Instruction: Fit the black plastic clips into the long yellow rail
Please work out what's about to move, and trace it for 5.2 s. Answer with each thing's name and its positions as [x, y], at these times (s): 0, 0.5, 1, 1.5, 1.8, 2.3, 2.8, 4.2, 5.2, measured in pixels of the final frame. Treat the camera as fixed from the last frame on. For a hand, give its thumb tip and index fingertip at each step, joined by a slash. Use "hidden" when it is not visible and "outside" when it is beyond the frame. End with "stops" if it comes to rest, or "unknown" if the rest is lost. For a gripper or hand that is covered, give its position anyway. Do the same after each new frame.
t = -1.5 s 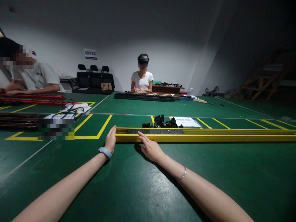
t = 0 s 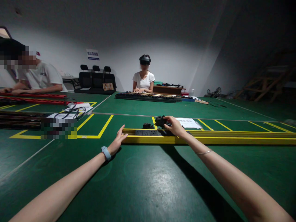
black plastic clip: [147, 126] [147, 126] [147, 126] [147, 126] [147, 125] [146, 130] [139, 148] [118, 135] [119, 137]
left hand: [127, 134]/[125, 125] [125, 131]/[125, 126] [125, 131]/[125, 126] [125, 132]/[126, 126] [123, 131]/[124, 125] [125, 131]/[124, 125] [141, 143]/[142, 138] [119, 131]/[119, 130] [121, 132]/[122, 137]
right hand: [165, 125]/[163, 119] [158, 126]/[157, 123] [152, 125]/[152, 125] [161, 120]/[159, 119] [148, 130]/[147, 124] [144, 138]/[145, 122] [137, 152]/[142, 138] [136, 158]/[132, 150] [136, 158]/[131, 150]

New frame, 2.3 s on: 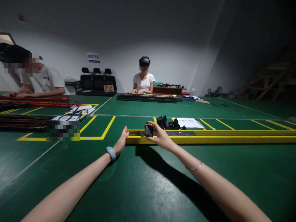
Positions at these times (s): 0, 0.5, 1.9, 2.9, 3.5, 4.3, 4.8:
black plastic clip: [149, 130] [143, 148] [121, 136] [123, 138] [125, 137] [130, 133] [130, 133]
left hand: [127, 132]/[127, 126] [144, 144]/[145, 138] [122, 132]/[122, 131] [124, 132]/[125, 138] [127, 136]/[130, 135] stops
right hand: [147, 138]/[148, 122] [141, 153]/[145, 138] [139, 158]/[135, 150] [139, 158]/[135, 151] [140, 157]/[135, 150] [176, 123]/[179, 124] [168, 124]/[172, 126]

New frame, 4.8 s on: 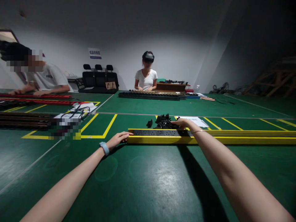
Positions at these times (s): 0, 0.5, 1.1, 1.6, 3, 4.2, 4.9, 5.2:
black plastic clip: hidden hidden [172, 120] [159, 130] [122, 137] [123, 136] [128, 133] [129, 133]
left hand: [129, 136]/[133, 135] [130, 136]/[133, 135] [129, 135]/[132, 135] [126, 125]/[133, 125] [124, 130]/[126, 130] [123, 130]/[125, 127] [126, 133]/[124, 134] [126, 133]/[126, 134]
right hand: [171, 123]/[175, 125] [168, 122]/[174, 125] [171, 119]/[173, 119] [161, 132]/[161, 127] [139, 171]/[133, 154] stops

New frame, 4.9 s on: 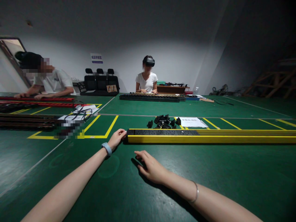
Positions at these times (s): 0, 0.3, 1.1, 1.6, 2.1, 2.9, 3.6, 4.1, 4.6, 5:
long yellow rail: [212, 137] [212, 137] [212, 137] [212, 137] [212, 137] [212, 137] [220, 136] [210, 143] [193, 140] [192, 139]
left hand: [127, 132]/[126, 133] [128, 133]/[128, 134] [128, 133]/[128, 134] [128, 133]/[128, 134] [128, 133]/[128, 134] [130, 133]/[130, 134] [132, 136]/[129, 137] [110, 137]/[108, 137] [67, 142]/[61, 144] [70, 139]/[65, 142]
right hand: [140, 167]/[134, 154] [140, 167]/[134, 154] [140, 167]/[134, 154] [150, 138]/[154, 122] [151, 137]/[154, 129] [150, 137]/[154, 129] [177, 138]/[183, 126] [186, 140]/[191, 140] [169, 141]/[174, 140] [169, 141]/[174, 140]

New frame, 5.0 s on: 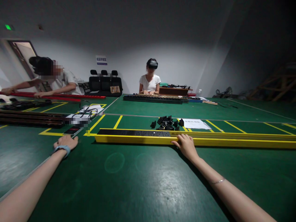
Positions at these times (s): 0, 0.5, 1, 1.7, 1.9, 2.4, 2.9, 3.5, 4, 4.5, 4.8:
long yellow rail: [195, 139] [195, 139] [195, 140] [189, 140] [187, 139] [185, 138] stops
left hand: [79, 136]/[74, 139] [83, 131]/[77, 135] [95, 125]/[91, 122] [146, 142]/[147, 132] [146, 142]/[149, 133] stops
right hand: [172, 141]/[177, 140] [172, 141]/[177, 141] [172, 140]/[176, 141] [154, 141]/[156, 133] [150, 146]/[148, 134] [151, 145]/[149, 135] [151, 144]/[149, 135] [152, 142]/[150, 135] [154, 143]/[153, 135] stops

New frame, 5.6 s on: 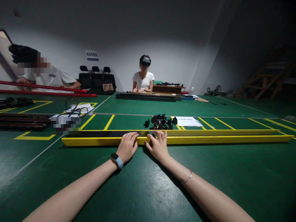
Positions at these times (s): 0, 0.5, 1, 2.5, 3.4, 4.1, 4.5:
left hand: [136, 142]/[140, 135] [136, 142]/[140, 135] [136, 141]/[140, 135] [138, 145]/[142, 136] [137, 149]/[146, 135] [130, 141]/[133, 131] [131, 143]/[135, 134]
right hand: [146, 141]/[148, 136] [146, 141]/[148, 136] [148, 141]/[150, 136] [146, 148]/[143, 144] [146, 149]/[141, 143] [138, 140]/[139, 138] [137, 139]/[139, 140]

